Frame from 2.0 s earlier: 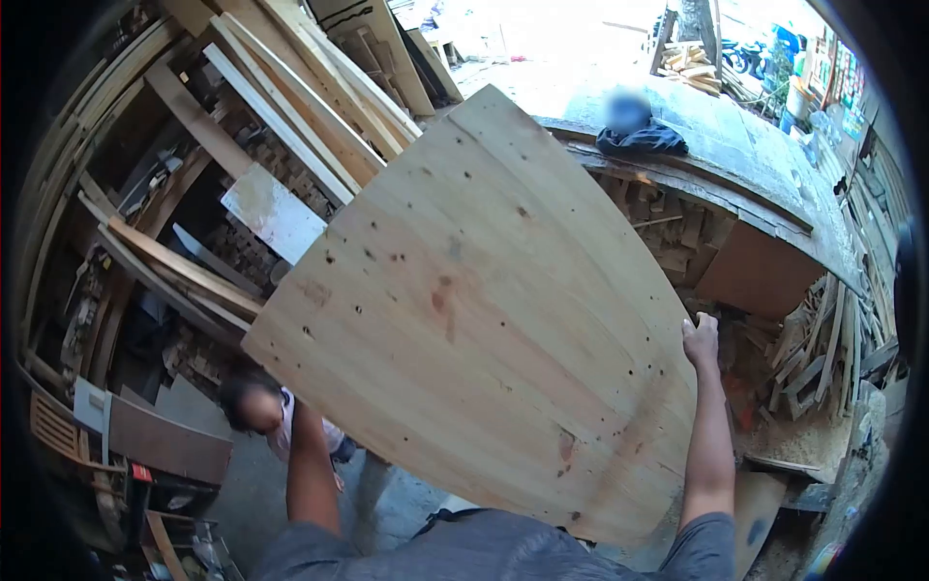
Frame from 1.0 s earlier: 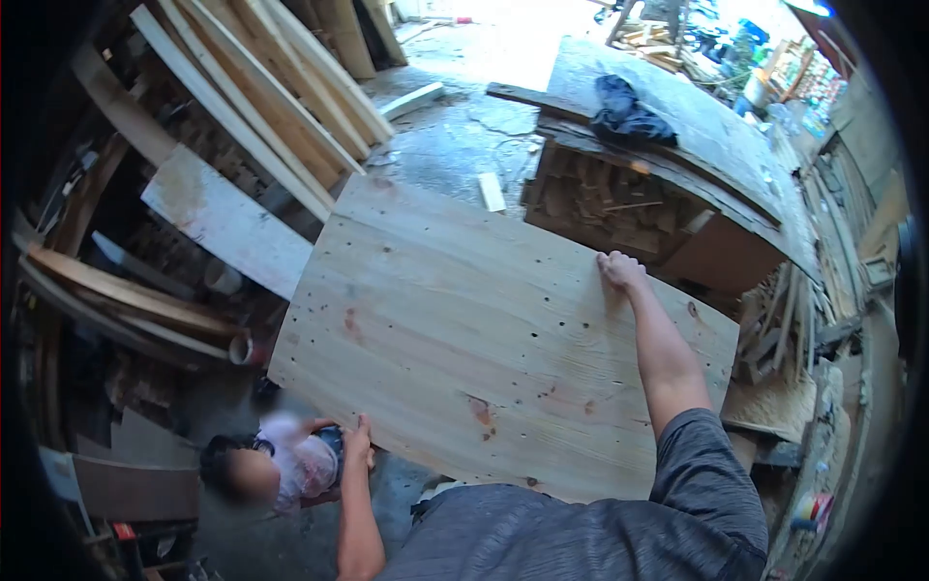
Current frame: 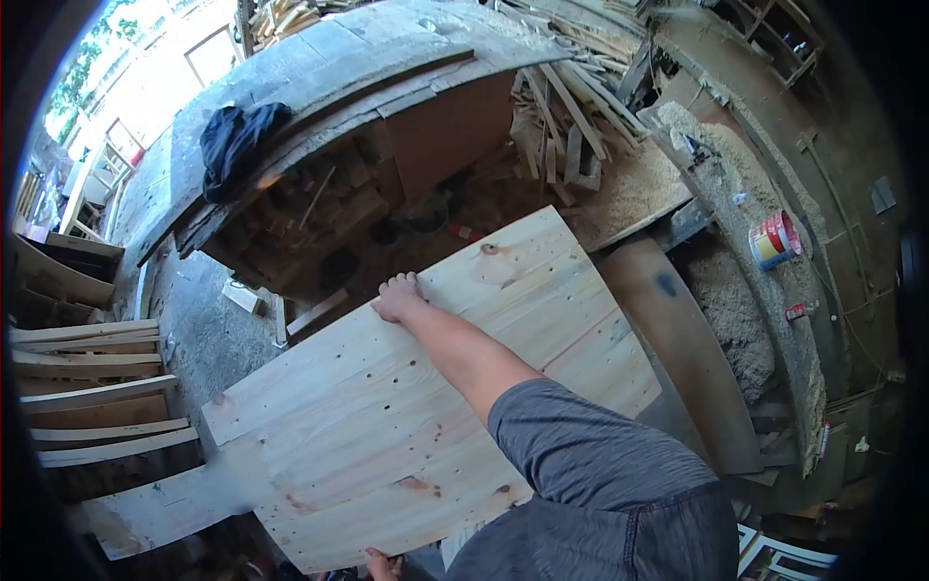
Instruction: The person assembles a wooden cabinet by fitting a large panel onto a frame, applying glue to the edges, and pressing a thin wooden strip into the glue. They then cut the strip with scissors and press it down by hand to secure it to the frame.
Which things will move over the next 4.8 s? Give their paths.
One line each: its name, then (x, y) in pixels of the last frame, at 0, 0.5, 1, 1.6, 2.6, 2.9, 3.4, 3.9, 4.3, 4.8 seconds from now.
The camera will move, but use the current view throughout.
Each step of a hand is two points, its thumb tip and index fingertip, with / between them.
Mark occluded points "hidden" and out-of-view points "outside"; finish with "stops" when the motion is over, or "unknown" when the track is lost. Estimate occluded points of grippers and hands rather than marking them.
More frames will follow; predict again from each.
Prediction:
wooden table with plank top: (421, 399) (437, 388) (428, 395) (429, 389) (460, 378) (411, 385) (287, 408) (233, 371) (235, 322) (201, 388)
left hand: (370, 544)/(383, 546) (367, 540)/(388, 540) (388, 537)/(398, 536) outside (517, 479)/(510, 487) (446, 526)/(453, 510) (359, 543)/(363, 525) (287, 507)/(296, 484) (261, 531)/(268, 517) (270, 573)/(272, 560)
right hand: (375, 303)/(389, 288) (528, 361)/(525, 350) (646, 371)/(650, 376) (648, 372)/(645, 373) (658, 360)/(656, 358) (641, 375)/(634, 367) (567, 451)/(545, 370) (292, 200)/(309, 162) (178, 365)/(184, 241) (138, 544)/(97, 490)

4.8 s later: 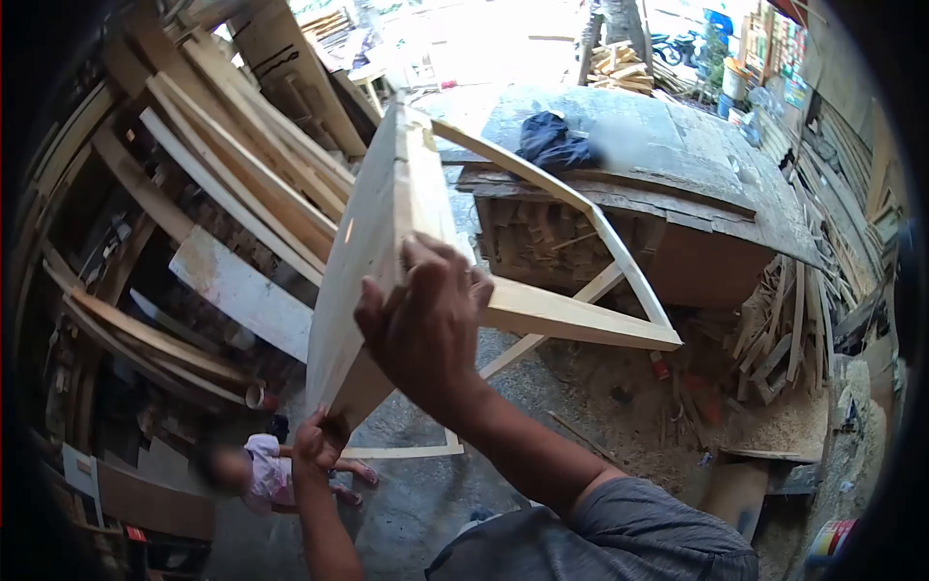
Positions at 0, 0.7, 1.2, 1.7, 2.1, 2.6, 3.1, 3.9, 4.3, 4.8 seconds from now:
wooden table with plank top: (436, 276) (369, 298) (352, 337) (384, 400) (404, 432) (440, 447) (430, 451) stops
thin wooden strip: (838, 480) (838, 480) (838, 480) (838, 480) (838, 480) (838, 480) (838, 480) (838, 480) (838, 480) (849, 450)
left hand: (322, 401)/(336, 398) (307, 444)/(324, 442) (366, 490)/(402, 484) (460, 522)/(486, 508) (519, 521)/(543, 512) (547, 529)/(567, 528) outside (701, 511)/(696, 516) (824, 508)/(818, 506) (843, 470)/(840, 465)
right hand: (371, 287)/(410, 246) (253, 370)/(259, 343) (280, 444)/(272, 414) (421, 553)/(402, 534) (519, 578)/(505, 578) outside/(572, 576) outside/(613, 578) unknown

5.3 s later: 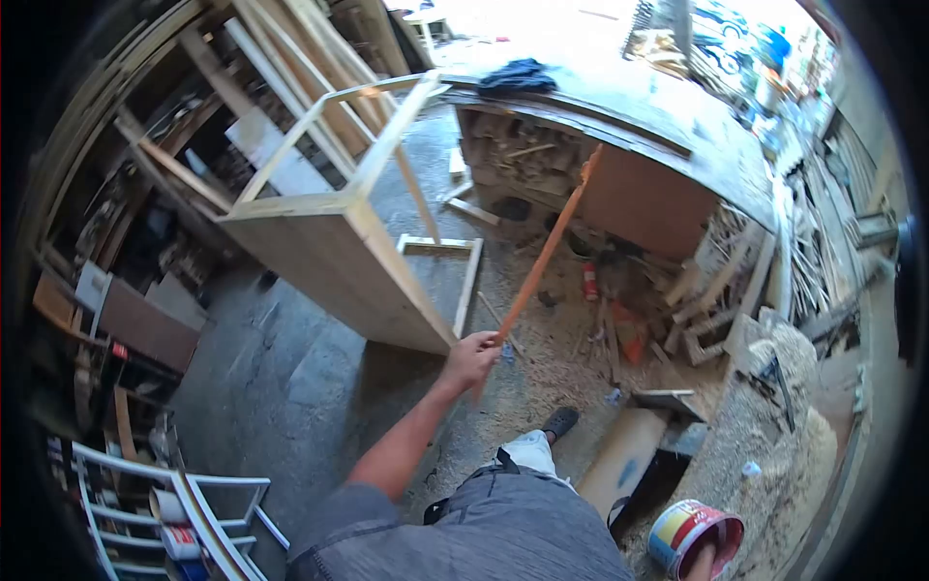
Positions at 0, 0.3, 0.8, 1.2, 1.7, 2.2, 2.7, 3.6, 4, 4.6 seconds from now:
colorful plastic paint tub: (695, 539) (696, 526) (649, 524) stops
thin wooden strip: (537, 273) (353, 250) (283, 170) (303, 205) (299, 204) stops
left hand: (498, 350)/(499, 337) (345, 327)/(342, 318) (261, 193)/(269, 186) (273, 204)/(278, 200) (274, 210)/(280, 201) stops
right hand: (701, 541)/(706, 536) (714, 540)/(723, 529) (494, 346)/(498, 347) (295, 241)/(301, 239) (279, 219)/(285, 217) (278, 210)/(273, 201) (275, 212)/(273, 202) (282, 217)/(273, 206) stops

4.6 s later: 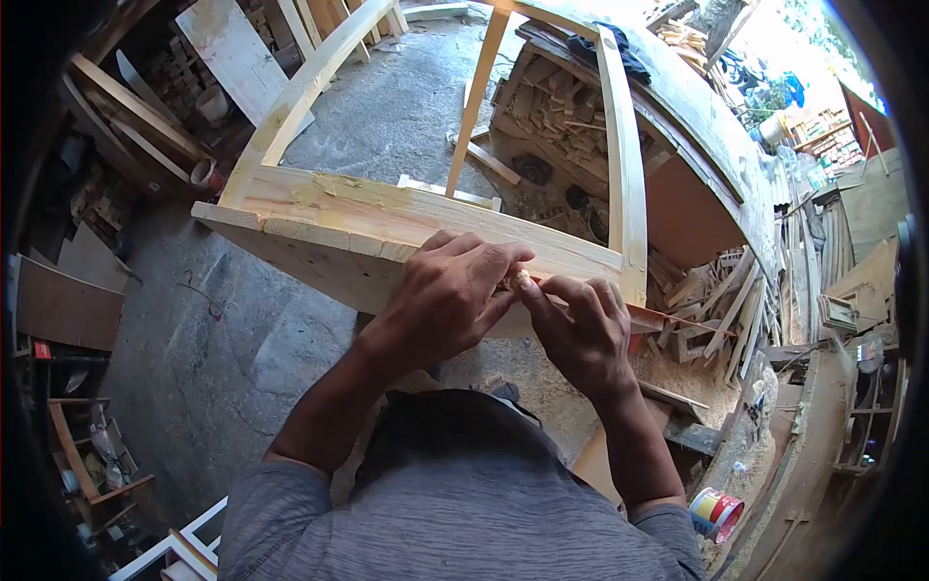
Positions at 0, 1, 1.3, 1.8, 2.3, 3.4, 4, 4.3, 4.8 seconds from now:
thin wooden strip: (634, 314) (643, 309) (632, 297) (640, 311) (635, 305) (638, 303) (636, 287) (639, 298) (640, 286)

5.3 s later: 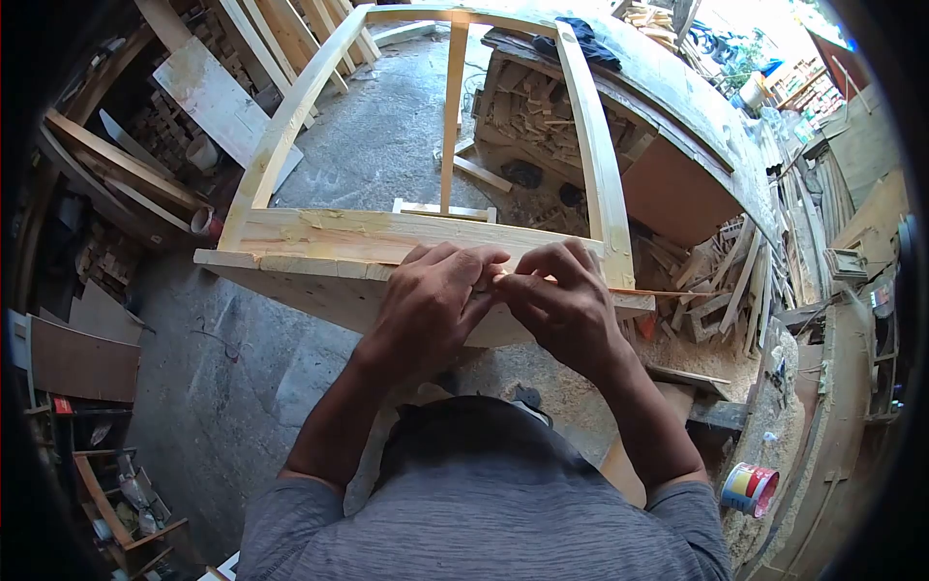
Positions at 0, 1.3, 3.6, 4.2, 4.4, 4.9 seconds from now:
thin wooden strip: (617, 290) (619, 296) (327, 459) (397, 509) (385, 463) (352, 423)
small white glue bottle: (771, 437) (771, 437) (771, 437) (758, 384) (737, 349) (691, 303)
left hand: (500, 296)/(498, 253) (488, 297)/(497, 254) (288, 484)/(285, 464) (407, 486)/(410, 485) (391, 449)/(400, 450) (344, 406)/(351, 407)
right hand: (509, 300)/(505, 286) (506, 309)/(496, 284) (762, 441)/(756, 448) (748, 381)/(744, 379) (719, 346)/(717, 339) (694, 299)/(675, 278)

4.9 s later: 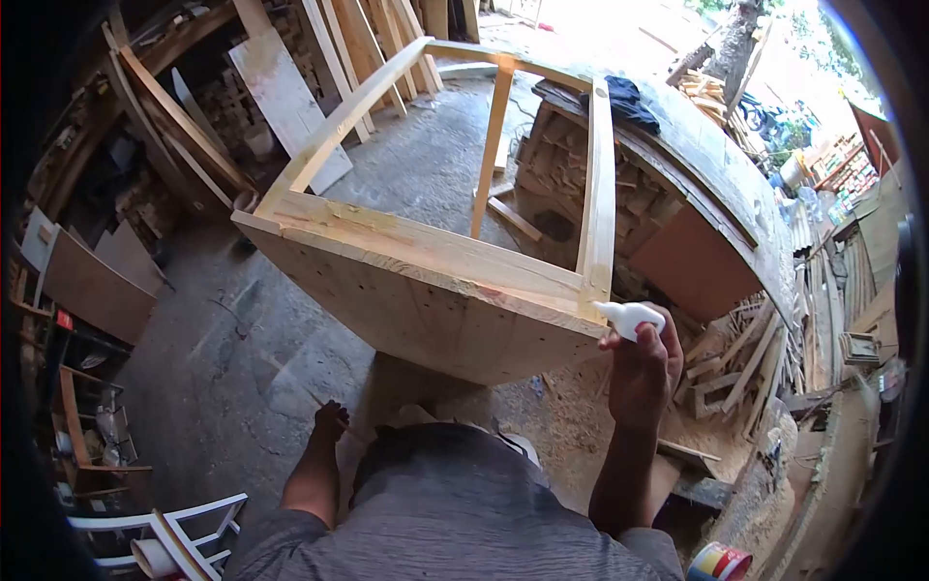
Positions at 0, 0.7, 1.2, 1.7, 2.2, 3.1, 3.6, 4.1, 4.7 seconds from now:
thin wooden strip: (334, 417) (349, 391) (353, 382) stops
small white glue bottle: (631, 318) (494, 268) (493, 267) (496, 268) (494, 273) (490, 275) stops
left hand: (331, 399)/(337, 402) (365, 412)/(369, 417) (369, 411)/(371, 416) (370, 417)/(373, 421) (369, 412)/(374, 415) stops
right hand: (650, 326)/(636, 307) (516, 269)/(520, 274) (513, 269)/(519, 277) (515, 272)/(521, 277) (513, 277)/(520, 277) (514, 277)/(517, 279) (509, 283)/(518, 285) (512, 286)/(521, 284) (510, 293)/(519, 287)

